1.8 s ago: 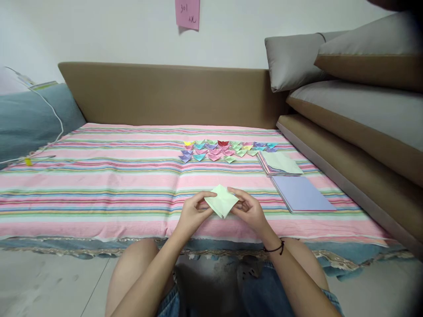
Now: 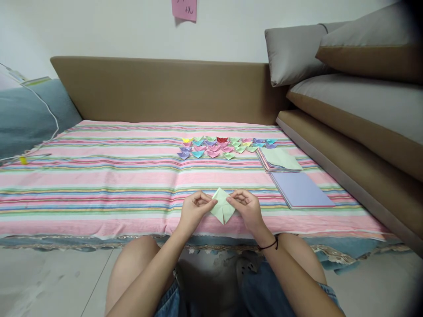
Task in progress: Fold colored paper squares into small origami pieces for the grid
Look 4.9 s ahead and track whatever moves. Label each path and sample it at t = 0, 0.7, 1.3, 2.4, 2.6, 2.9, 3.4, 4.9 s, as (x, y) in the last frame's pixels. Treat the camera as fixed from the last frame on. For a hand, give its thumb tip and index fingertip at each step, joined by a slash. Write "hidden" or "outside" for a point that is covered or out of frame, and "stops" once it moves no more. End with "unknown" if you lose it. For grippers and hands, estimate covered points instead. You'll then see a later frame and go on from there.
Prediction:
left hand: (219, 201)/(212, 205) (217, 200)/(211, 193) (212, 207)/(215, 199) (198, 210)/(208, 208) (195, 210)/(206, 209) (204, 213)/(216, 205) (219, 226)/(221, 211) (212, 205)/(211, 198)
right hand: (228, 198)/(232, 198) (225, 201)/(229, 195) (226, 203)/(225, 198) (237, 214)/(231, 207) (236, 215)/(231, 207) (230, 211)/(229, 210) (225, 207)/(216, 201) (219, 201)/(222, 207)

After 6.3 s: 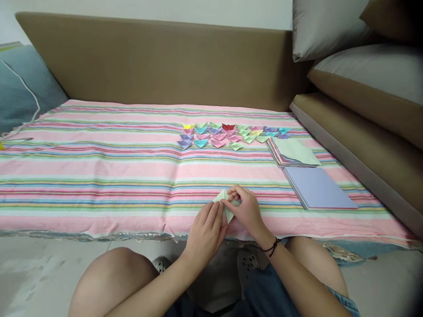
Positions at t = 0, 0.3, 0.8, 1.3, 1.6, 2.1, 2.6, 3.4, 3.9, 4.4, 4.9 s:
left hand: (226, 224)/(223, 206) (225, 224)/(223, 204) (225, 225)/(223, 205) (230, 228)/(224, 206) (228, 230)/(219, 207) (215, 222)/(209, 207) (216, 208)/(216, 200) (218, 207)/(214, 194) (213, 207)/(219, 207) (215, 226)/(222, 216) (220, 230)/(224, 217)
right hand: (224, 199)/(226, 196) (224, 199)/(221, 192) (224, 200)/(219, 196) (225, 200)/(219, 195) (224, 199)/(219, 195) (224, 199)/(219, 195) (226, 199)/(225, 186) (226, 206)/(230, 181) (235, 202)/(229, 209) (234, 203)/(227, 197) (230, 207)/(224, 200)

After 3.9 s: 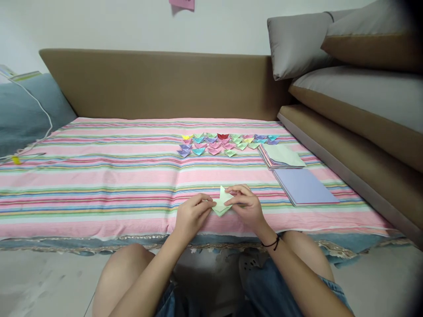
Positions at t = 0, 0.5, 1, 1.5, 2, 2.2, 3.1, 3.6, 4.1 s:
light green folded origami paper: (223, 202) (222, 207) (220, 211) stops
left hand: (211, 205)/(217, 205) (214, 223)/(220, 214) (218, 227)/(222, 215) (216, 216)/(221, 210) (223, 224)/(225, 209) (221, 225)/(226, 216) (222, 227)/(227, 217) (223, 234)/(225, 219) (221, 239)/(224, 219)
right hand: (230, 200)/(225, 206) (230, 203)/(224, 197) (226, 206)/(221, 200) (228, 206)/(221, 210) (228, 211)/(223, 215) (229, 211)/(224, 215) (228, 210)/(220, 209) (228, 210)/(221, 208) (229, 210)/(223, 208)

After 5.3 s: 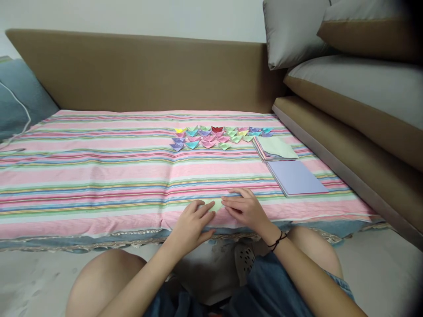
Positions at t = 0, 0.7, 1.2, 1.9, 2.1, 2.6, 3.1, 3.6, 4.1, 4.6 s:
light green folded origami paper: (214, 205) (219, 207) (220, 201) (217, 193) (216, 193) (213, 199) (211, 194) (217, 196) (221, 199) (222, 196)
left hand: (214, 231)/(218, 216) (212, 205)/(216, 201) (219, 196)/(216, 195) (215, 193)/(209, 194) (218, 197)/(210, 191) (221, 199)/(217, 201) (217, 196)/(213, 194) (218, 198)/(213, 195) (219, 201)/(215, 199) (217, 195)/(215, 195)
right hand: (227, 207)/(221, 206) (215, 211)/(212, 203) (221, 196)/(219, 191) (221, 194)/(222, 189) (221, 195)/(222, 195) (221, 196)/(222, 199) (227, 191)/(222, 193) (224, 194)/(221, 191) (224, 195)/(220, 195) (221, 197)/(221, 193)

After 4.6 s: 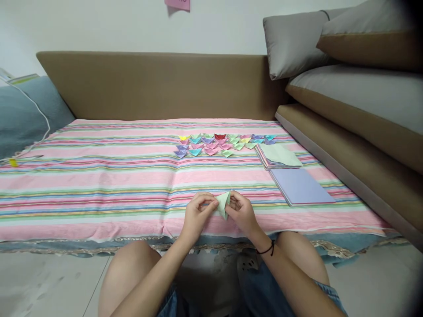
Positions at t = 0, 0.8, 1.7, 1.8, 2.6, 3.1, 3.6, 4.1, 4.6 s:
left hand: (219, 203)/(217, 202) (218, 204)/(211, 190) (214, 204)/(223, 196) (214, 203)/(223, 196) (219, 203)/(214, 198) (210, 197)/(203, 195) (215, 202)/(206, 194) (218, 205)/(213, 199) (223, 206)/(221, 210)
right hand: (222, 204)/(223, 201) (228, 201)/(221, 193) (230, 199)/(219, 191) (231, 199)/(219, 190) (224, 207)/(222, 205) (228, 199)/(222, 190) (220, 205)/(225, 188) (223, 200)/(229, 187) (222, 201)/(226, 189)

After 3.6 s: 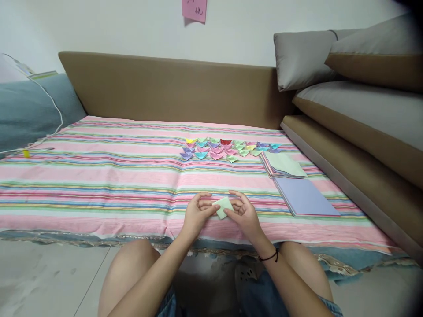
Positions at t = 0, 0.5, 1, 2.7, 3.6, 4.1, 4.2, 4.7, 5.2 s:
light green folded origami paper: (223, 208) (226, 205) (223, 211) (218, 208) (213, 208) (164, 192) (156, 194) (121, 177) (174, 173)
left hand: (221, 205)/(212, 197) (224, 209)/(218, 202) (228, 210)/(226, 214) (221, 206)/(219, 202) (218, 212)/(214, 199) (171, 197)/(170, 176) (159, 199)/(158, 177) (123, 185)/(124, 160) (181, 177)/(177, 155)

